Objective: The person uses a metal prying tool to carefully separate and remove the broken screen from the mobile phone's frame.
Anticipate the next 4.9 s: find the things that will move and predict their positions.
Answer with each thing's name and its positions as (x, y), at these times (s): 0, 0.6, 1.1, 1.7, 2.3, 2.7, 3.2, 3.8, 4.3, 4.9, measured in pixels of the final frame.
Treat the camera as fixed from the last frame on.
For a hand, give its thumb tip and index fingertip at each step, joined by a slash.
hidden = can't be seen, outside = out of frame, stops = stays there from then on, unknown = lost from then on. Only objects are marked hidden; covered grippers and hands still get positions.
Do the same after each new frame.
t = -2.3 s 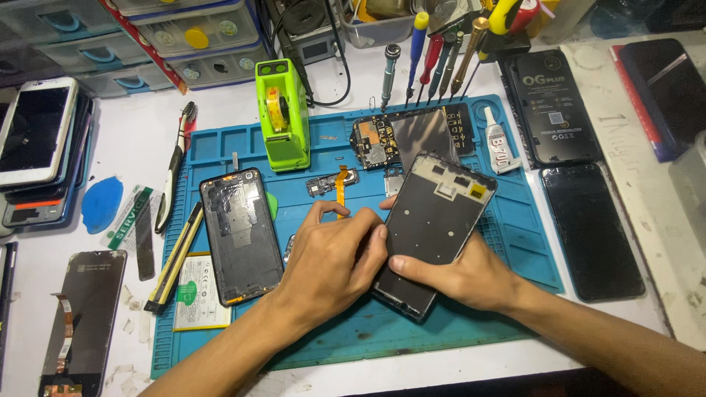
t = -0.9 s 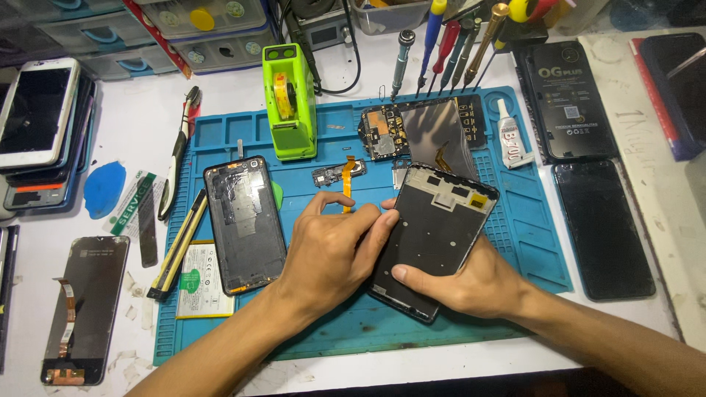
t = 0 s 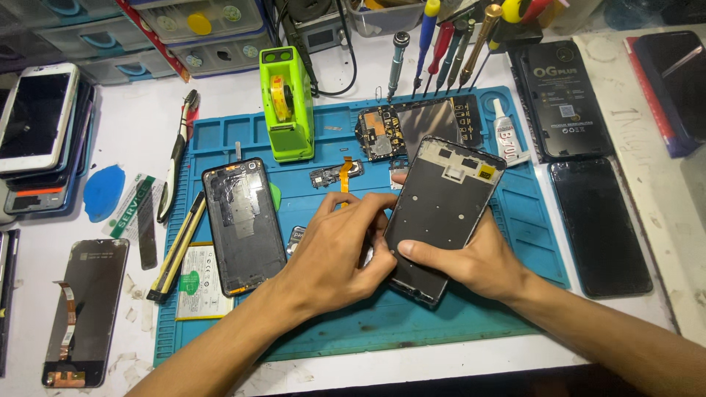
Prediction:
black phone frame with silver top: (439, 219) (440, 217) (435, 222) (425, 237) (428, 237) (434, 228) (428, 232) (421, 239) (416, 254) (422, 246)
left hand: (383, 244)/(400, 208) (383, 243)/(401, 201) (387, 222)/(400, 203) (372, 199)/(378, 203) (386, 216)/(379, 234) (386, 223)/(385, 227) (384, 225)/(386, 222) (379, 220)/(381, 222) (375, 213)/(376, 229) (382, 230)/(382, 223)
right hand: (402, 246)/(401, 178) (402, 242)/(401, 176) (401, 249)/(398, 181) (395, 267)/(384, 200) (398, 270)/(395, 226) (399, 256)/(400, 220) (402, 243)/(397, 216) (396, 250)/(393, 230) (397, 260)/(390, 243) (401, 253)/(398, 239)

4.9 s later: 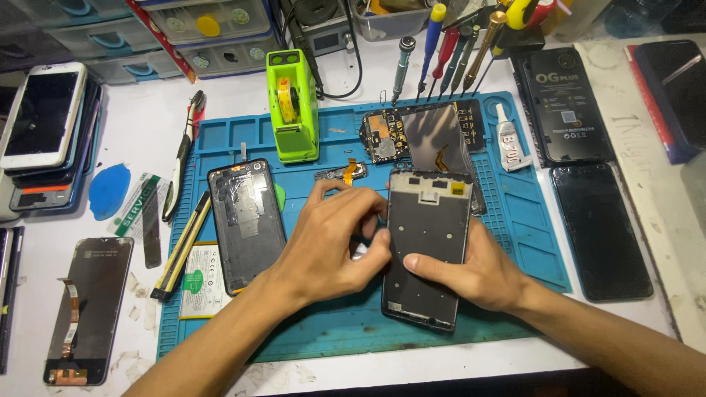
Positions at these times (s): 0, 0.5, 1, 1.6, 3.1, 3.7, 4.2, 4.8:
black phone frame with silver top: (426, 248) (424, 248) (421, 252) (422, 252) (421, 264) (422, 263) (422, 266) (442, 264)
left hand: (386, 231)/(387, 224) (383, 204)/(376, 200) (381, 215)/(379, 230) (384, 228)/(382, 225) (370, 194)/(374, 205) (369, 196)/(376, 205) (372, 201)/(375, 208) (376, 207)/(369, 211)
right hand: (405, 254)/(402, 240) (401, 250)/(403, 238) (402, 255)/(405, 241) (404, 260)/(406, 250) (399, 273)/(403, 266) (400, 277)/(405, 264) (405, 276)/(411, 273) (428, 247)/(404, 242)

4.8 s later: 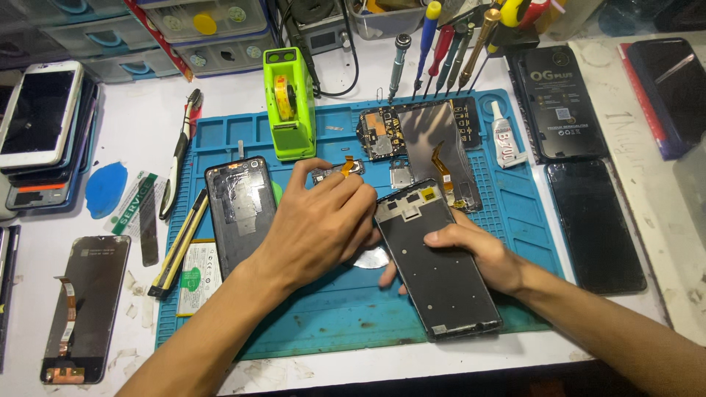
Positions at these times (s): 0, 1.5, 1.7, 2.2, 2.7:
left hand: (372, 204)/(364, 207) (372, 204)/(384, 208) (372, 202)/(381, 214) (371, 203)/(383, 221) (374, 206)/(378, 229)
right hand: (423, 241)/(400, 237) (422, 230)/(377, 194) (423, 238)/(382, 186) (423, 232)/(387, 221) (417, 235)/(389, 238)

